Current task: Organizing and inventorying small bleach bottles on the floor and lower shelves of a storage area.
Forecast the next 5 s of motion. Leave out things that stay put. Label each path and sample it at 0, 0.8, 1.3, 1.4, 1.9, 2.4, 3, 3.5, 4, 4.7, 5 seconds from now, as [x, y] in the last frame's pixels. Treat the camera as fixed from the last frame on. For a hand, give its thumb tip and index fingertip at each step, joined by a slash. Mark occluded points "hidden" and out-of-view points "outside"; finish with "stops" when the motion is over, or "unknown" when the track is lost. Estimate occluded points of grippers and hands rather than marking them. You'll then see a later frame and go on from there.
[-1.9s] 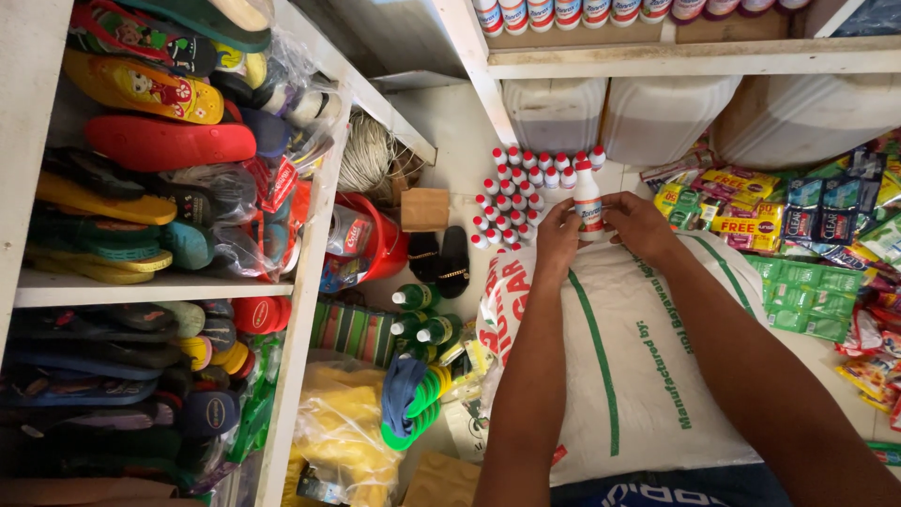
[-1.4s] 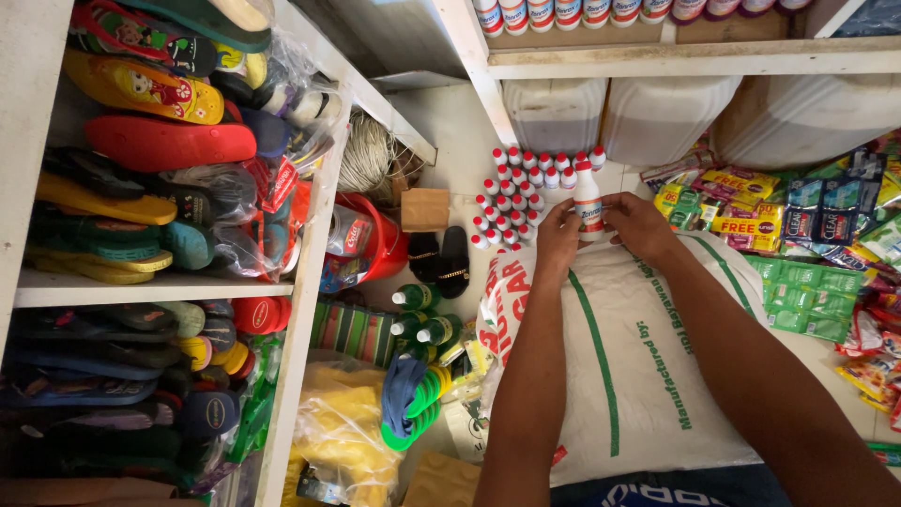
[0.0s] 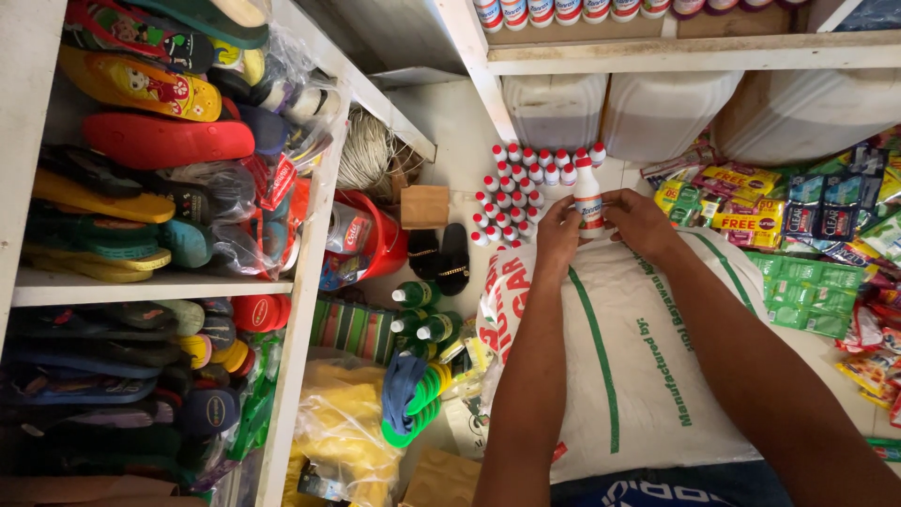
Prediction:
small white bleach bottle with red cap: [587, 197] [587, 198] [589, 198] [589, 198] [588, 197] [587, 199] [587, 197] [587, 196] [589, 196] [589, 159] [580, 103]
left hand: [579, 212]/[580, 197] [579, 212]/[581, 197] [580, 211]/[581, 196] [580, 211]/[581, 196] [579, 211]/[580, 197] [579, 213]/[580, 198] [579, 212]/[580, 198] [579, 211]/[579, 197] [581, 211]/[581, 196] [581, 177]/[578, 166] [571, 124]/[567, 108]
right hand: [604, 211]/[600, 202] [605, 211]/[601, 203] [605, 211]/[601, 203] [605, 211]/[601, 202] [605, 213]/[601, 203] [604, 213]/[600, 204] [605, 212]/[600, 204] [604, 212]/[599, 203] [606, 211]/[601, 203] [604, 182]/[604, 165] [596, 129]/[596, 107]

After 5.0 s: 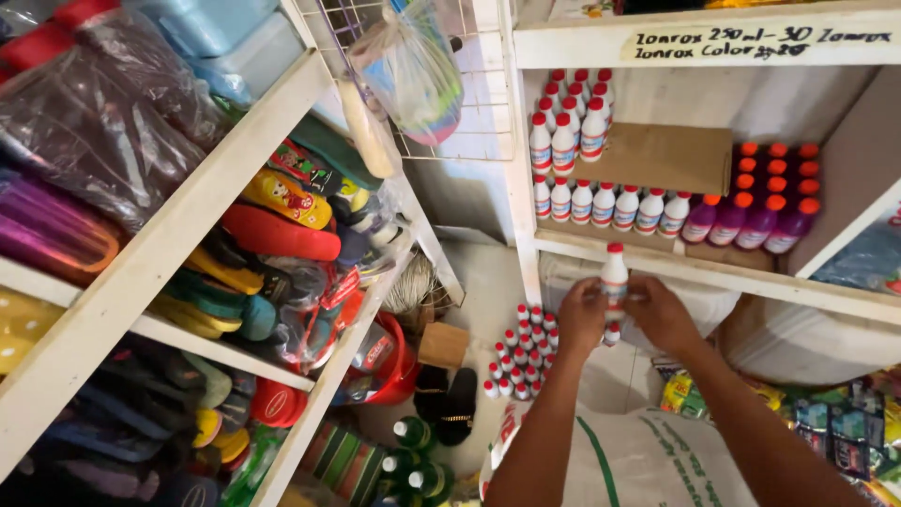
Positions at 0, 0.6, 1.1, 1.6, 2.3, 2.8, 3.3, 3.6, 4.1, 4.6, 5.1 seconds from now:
small white bleach bottle with red cap: [614, 280] [595, 181] [584, 159] stops
left hand: [603, 295]/[600, 282] [582, 198]/[578, 182] [571, 179]/[567, 165] [577, 188]/[571, 166] [581, 207]/[575, 185] [617, 331]/[619, 327] [609, 371]/[607, 373] stops
right hand: [623, 304]/[625, 287] [601, 203]/[611, 186] [589, 179]/[599, 164] [587, 173]/[594, 159] [592, 185]/[605, 168] [618, 340]/[616, 327] [602, 389]/[602, 376] stops

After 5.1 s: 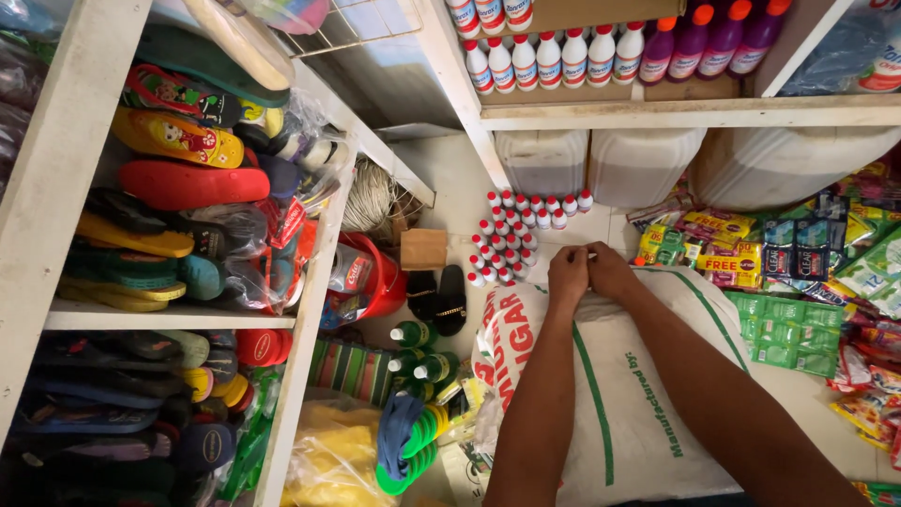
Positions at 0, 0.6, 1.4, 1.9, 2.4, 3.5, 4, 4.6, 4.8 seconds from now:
small white bleach bottle with red cap: [559, 218] [559, 218] [559, 218] [559, 218] [559, 218] [559, 218] [561, 237] [568, 243] [558, 234]
left hand: [583, 247]/[583, 249] [582, 247]/[582, 249] [582, 247]/[581, 249] [582, 246]/[582, 248] [581, 246]/[581, 247] [568, 263]/[564, 260] [566, 269]/[560, 249] [560, 256]/[567, 257] [551, 238]/[560, 239]
right hand: [581, 264]/[583, 251] [583, 265]/[581, 252] [582, 260]/[584, 249] [581, 263]/[581, 250] [581, 258]/[582, 249] [578, 277]/[576, 273] [575, 264]/[575, 253] [567, 260]/[574, 257] [566, 244]/[573, 240]

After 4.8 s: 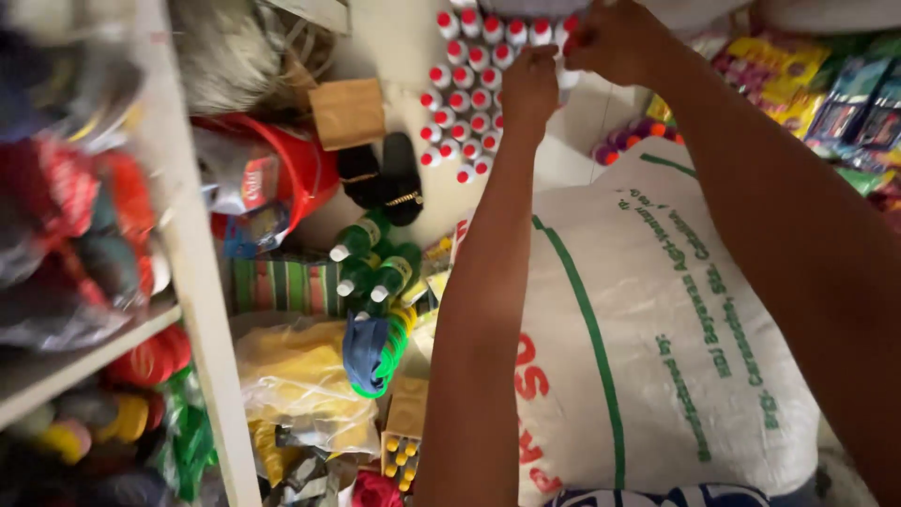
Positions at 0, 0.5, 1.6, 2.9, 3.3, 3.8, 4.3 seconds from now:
small white bleach bottle with red cap: [569, 59] outside [705, 376] [689, 303] stops
left hand: [545, 51]/[558, 50] [618, 191]/[608, 138] [607, 160]/[616, 123] [594, 159]/[591, 119] stops
right hand: [570, 64]/[580, 52] [639, 153]/[631, 124] [648, 159]/[642, 129] [634, 147]/[620, 126] [636, 145]/[618, 130] stops

